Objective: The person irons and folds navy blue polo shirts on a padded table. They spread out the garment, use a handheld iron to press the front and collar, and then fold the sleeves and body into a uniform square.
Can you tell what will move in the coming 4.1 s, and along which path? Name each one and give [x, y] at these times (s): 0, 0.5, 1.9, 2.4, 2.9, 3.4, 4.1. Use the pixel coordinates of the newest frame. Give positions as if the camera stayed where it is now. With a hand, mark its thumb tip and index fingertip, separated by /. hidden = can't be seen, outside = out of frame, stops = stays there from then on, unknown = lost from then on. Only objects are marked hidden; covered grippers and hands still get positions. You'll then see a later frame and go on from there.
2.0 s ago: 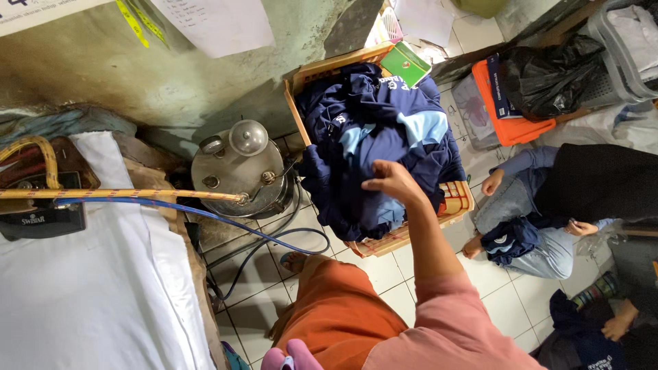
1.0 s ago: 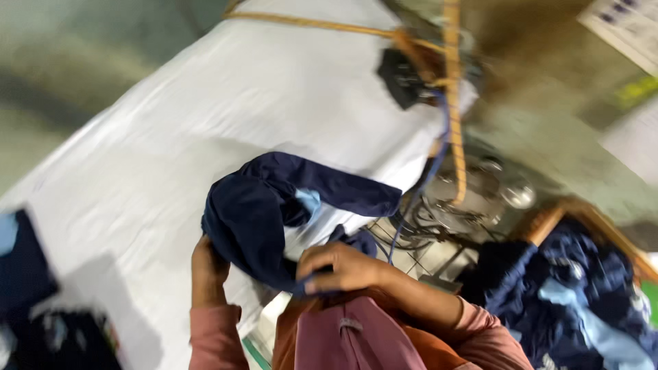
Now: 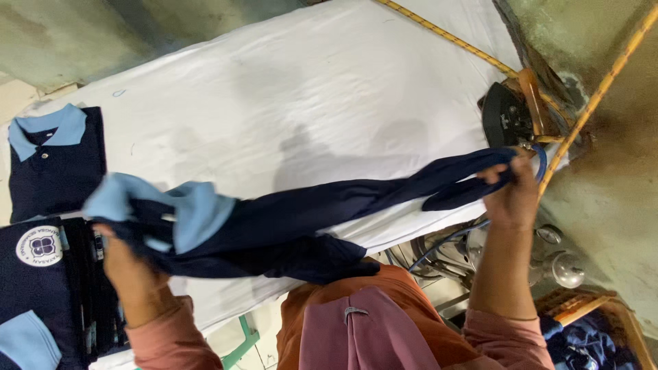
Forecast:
navy polo shirt with light blue collar: [288, 226] [317, 181] [350, 317] [385, 335] [321, 186] [309, 163] [304, 180]
left hand: [158, 207]/[186, 209] [229, 172]/[206, 177] outside outside [33, 128]/[37, 132] [173, 99]/[163, 98] [200, 216]/[188, 222]
right hand: [507, 162]/[507, 163] [487, 104]/[493, 109] [482, 273]/[482, 262] [641, 267]/[647, 253] [500, 49]/[509, 22] [385, 51]/[390, 41] [422, 127]/[425, 132]

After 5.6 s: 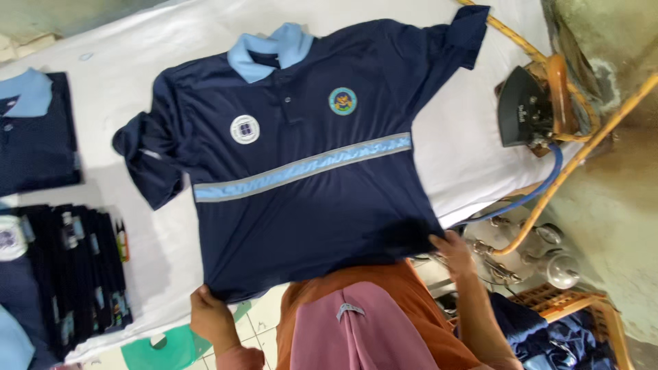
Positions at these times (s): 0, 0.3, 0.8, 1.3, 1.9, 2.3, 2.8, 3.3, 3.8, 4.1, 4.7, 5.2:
navy polo shirt with light blue collar: [303, 159] [304, 163] [297, 158] [299, 160] [302, 156] [301, 154] [310, 145] [304, 144] [299, 146] [297, 146] [296, 149] [298, 173]
black steam iron with wooden handle: [533, 105] [533, 105] [533, 105] [533, 105] [533, 105] [533, 105] [533, 105] [533, 105] [526, 103] [463, 157] [433, 155] [404, 157]
left hand: [202, 287]/[205, 289] [206, 282]/[198, 275] [182, 184]/[176, 202] [177, 179]/[169, 188] [194, 172]/[164, 178] [192, 175]/[159, 168] [410, 149]/[425, 140] [408, 139]/[415, 142] [410, 136]/[418, 140] [412, 133]/[414, 136] [340, 119]/[342, 104] [201, 180]/[185, 190]
right hand: [430, 237]/[435, 236] [433, 242]/[439, 239] [416, 138]/[413, 150] [423, 135]/[426, 142] [424, 134]/[426, 132] [425, 148]/[430, 128] [430, 145]/[429, 132] [495, 123]/[511, 96] [530, 100]/[564, 67] [476, 159]/[488, 118] [442, 155]/[436, 142] [415, 158]/[404, 143]

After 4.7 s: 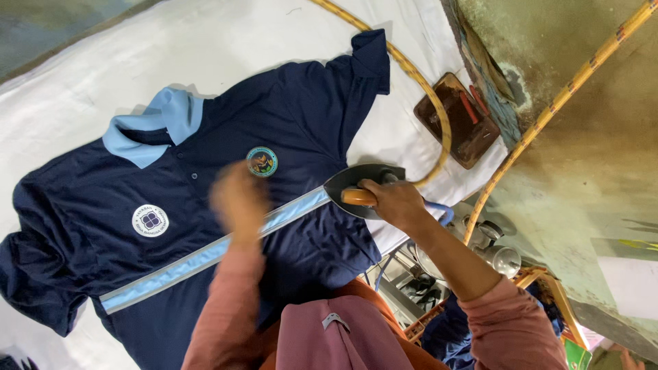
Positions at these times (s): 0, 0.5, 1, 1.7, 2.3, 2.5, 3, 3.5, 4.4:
navy polo shirt with light blue collar: [211, 231] [231, 231] [236, 227] [225, 220] [215, 234] [209, 233] [232, 230] stops
black steam iron with wooden handle: [365, 191] [337, 198] [313, 209] [232, 245] [146, 284] [132, 292] [324, 197] [352, 201] [453, 128]
left hand: [256, 181]/[254, 166] [111, 282]/[92, 302] [88, 296]/[92, 301] [82, 298]/[82, 306] [30, 333]/[33, 329] [18, 360]/[60, 324] [106, 304]/[96, 302] [123, 305]/[100, 303] [71, 312]/[51, 330]
right hand: [371, 200]/[363, 186] [346, 208]/[330, 193] [316, 225]/[300, 208] [224, 263]/[208, 251] [122, 307]/[113, 298] [107, 323]/[108, 310] [327, 204]/[327, 191] [365, 218]/[358, 201] [447, 115]/[500, 82]

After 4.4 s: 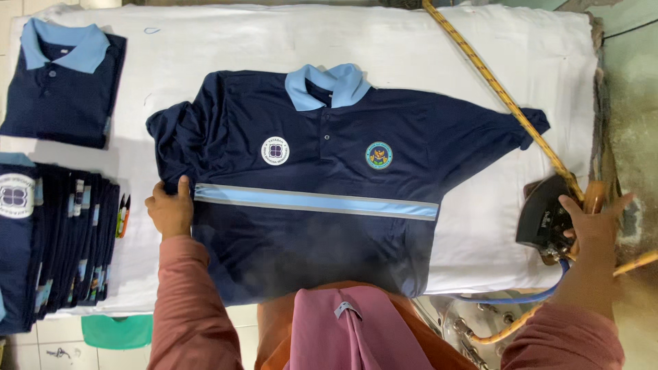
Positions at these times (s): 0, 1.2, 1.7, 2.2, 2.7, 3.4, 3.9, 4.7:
navy polo shirt with light blue collar: [319, 190] [330, 250] [333, 239] [342, 235] [342, 230] [326, 235] [332, 234] [323, 252]
left hand: [185, 178]/[161, 183] [234, 201]/[230, 191] [308, 161]/[316, 141] [345, 133]/[343, 140] [326, 143]/[319, 130] [294, 144]/[295, 144] [282, 142]/[275, 132] [219, 248]/[219, 242]
right hand: [561, 200]/[632, 196] [346, 173]/[352, 172] [355, 176]/[361, 164] [369, 178]/[368, 175] [352, 158]/[354, 152] [339, 152]/[340, 142] [327, 158]/[330, 160] [422, 228]/[418, 222]

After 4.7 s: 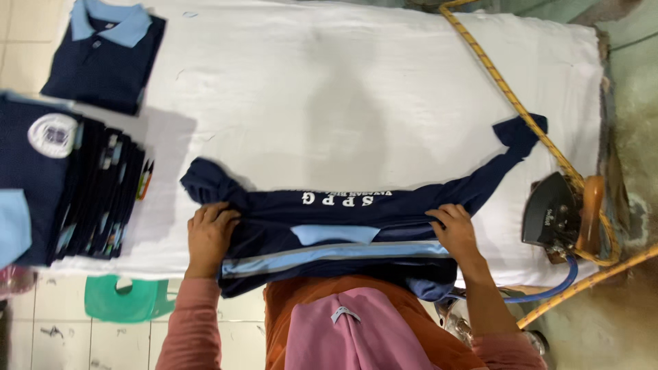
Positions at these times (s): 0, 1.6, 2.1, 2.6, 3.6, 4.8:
navy polo shirt with light blue collar: [334, 236] hidden hidden hidden [323, 127] [322, 134]

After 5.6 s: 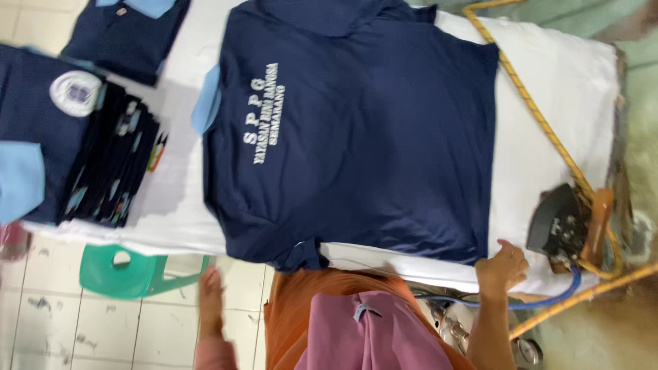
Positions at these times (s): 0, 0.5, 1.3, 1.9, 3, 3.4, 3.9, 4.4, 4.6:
navy polo shirt with light blue collar: [350, 139] [354, 141] [346, 134] [355, 129] [347, 122] [343, 131] [342, 117] [347, 107] [344, 128]
left hand: [220, 273]/[217, 267] [214, 273]/[215, 261] [183, 261]/[180, 265] [205, 79]/[215, 95] [202, 166]/[194, 180] [199, 129]/[191, 123] [253, 23]/[241, 20] [240, 25]/[238, 20] [240, 28]/[241, 17]
right hand: [482, 258]/[497, 242] [452, 230]/[475, 216] [451, 230]/[475, 215] [430, 174]/[450, 158] [431, 171]/[450, 155] [443, 146]/[451, 135] [421, 16]/[431, 12] [465, 25]/[464, 25] [527, 74]/[530, 74]

